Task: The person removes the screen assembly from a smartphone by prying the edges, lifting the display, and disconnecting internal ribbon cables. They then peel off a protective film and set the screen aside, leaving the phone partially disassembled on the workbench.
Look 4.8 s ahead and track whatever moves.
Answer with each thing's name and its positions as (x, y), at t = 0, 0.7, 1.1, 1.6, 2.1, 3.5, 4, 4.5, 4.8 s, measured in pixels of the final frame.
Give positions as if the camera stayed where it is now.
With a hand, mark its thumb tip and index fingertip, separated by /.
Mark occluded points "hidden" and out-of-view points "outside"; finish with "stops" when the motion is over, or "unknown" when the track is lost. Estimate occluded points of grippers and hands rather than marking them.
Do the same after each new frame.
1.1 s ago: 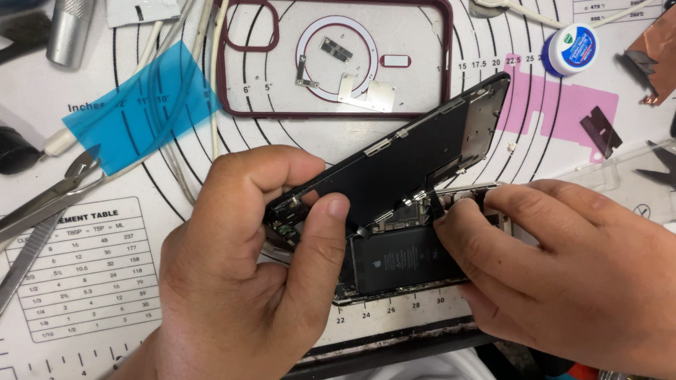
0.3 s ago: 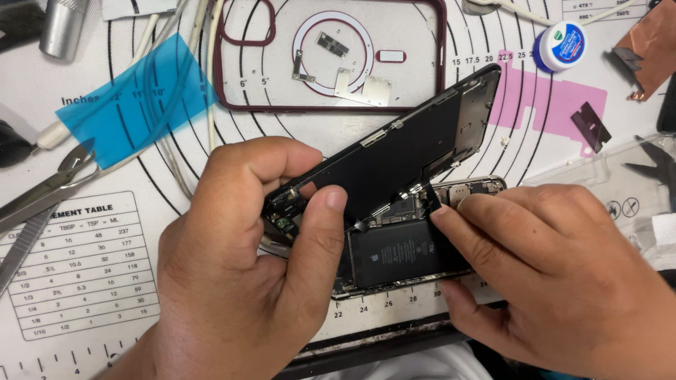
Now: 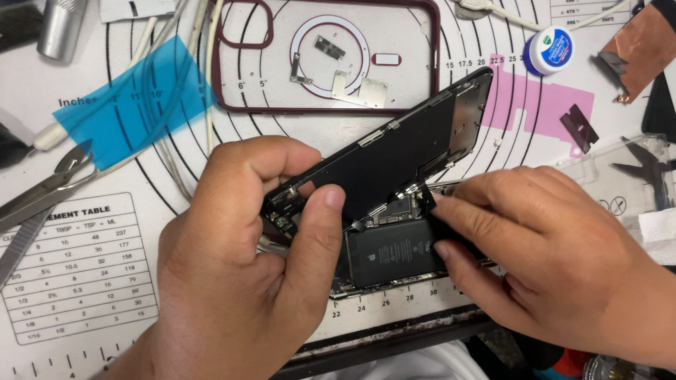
metal tweezers: (32, 204) (32, 204) (32, 204) (32, 204) (32, 204) (32, 204) (32, 204) (32, 204) (114, 200)
white charging cable: (158, 42) (158, 42) (158, 42) (158, 42) (158, 42) (158, 42) (158, 42) (158, 42) (251, 76)
left hand: (331, 193)/(304, 161) (335, 195)/(307, 155) (328, 175)/(308, 139) (332, 164)/(305, 122) (332, 167)/(306, 123) (335, 175)/(314, 130) (97, 154)/outside outside outside
right hand: (452, 255)/(441, 204) (529, 202)/(528, 164) (486, 227)/(471, 192) (459, 220)/(470, 191) (457, 223)/(475, 198) (530, 214)/(510, 181) unknown

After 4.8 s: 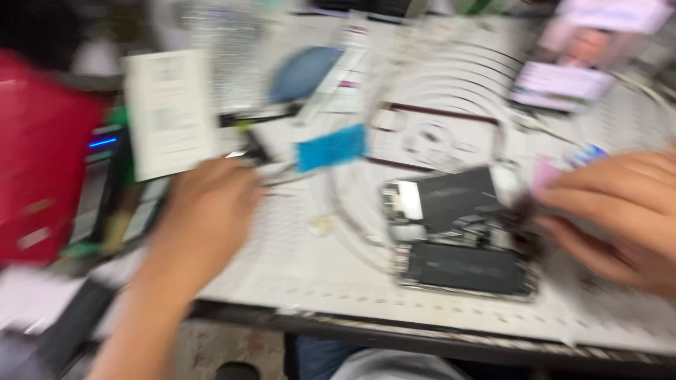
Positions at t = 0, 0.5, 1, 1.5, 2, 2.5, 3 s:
phone screen assembly: (452, 201) (457, 200) (450, 202) (453, 197) (457, 194) (461, 187) (468, 187)
metal tweezers: (285, 193) (316, 206) (364, 217) (420, 229) (434, 218) (382, 165) (383, 160)
white charging cable: (388, 138) (421, 170) (415, 163) (408, 152) stops
left hand: (259, 196)/(253, 185) (326, 226)/(325, 195) unknown
right hand: (553, 220)/(547, 195) (551, 251)/(540, 226) (542, 260)/(530, 233) (544, 263)/(531, 236) (547, 260)/(536, 234) stops

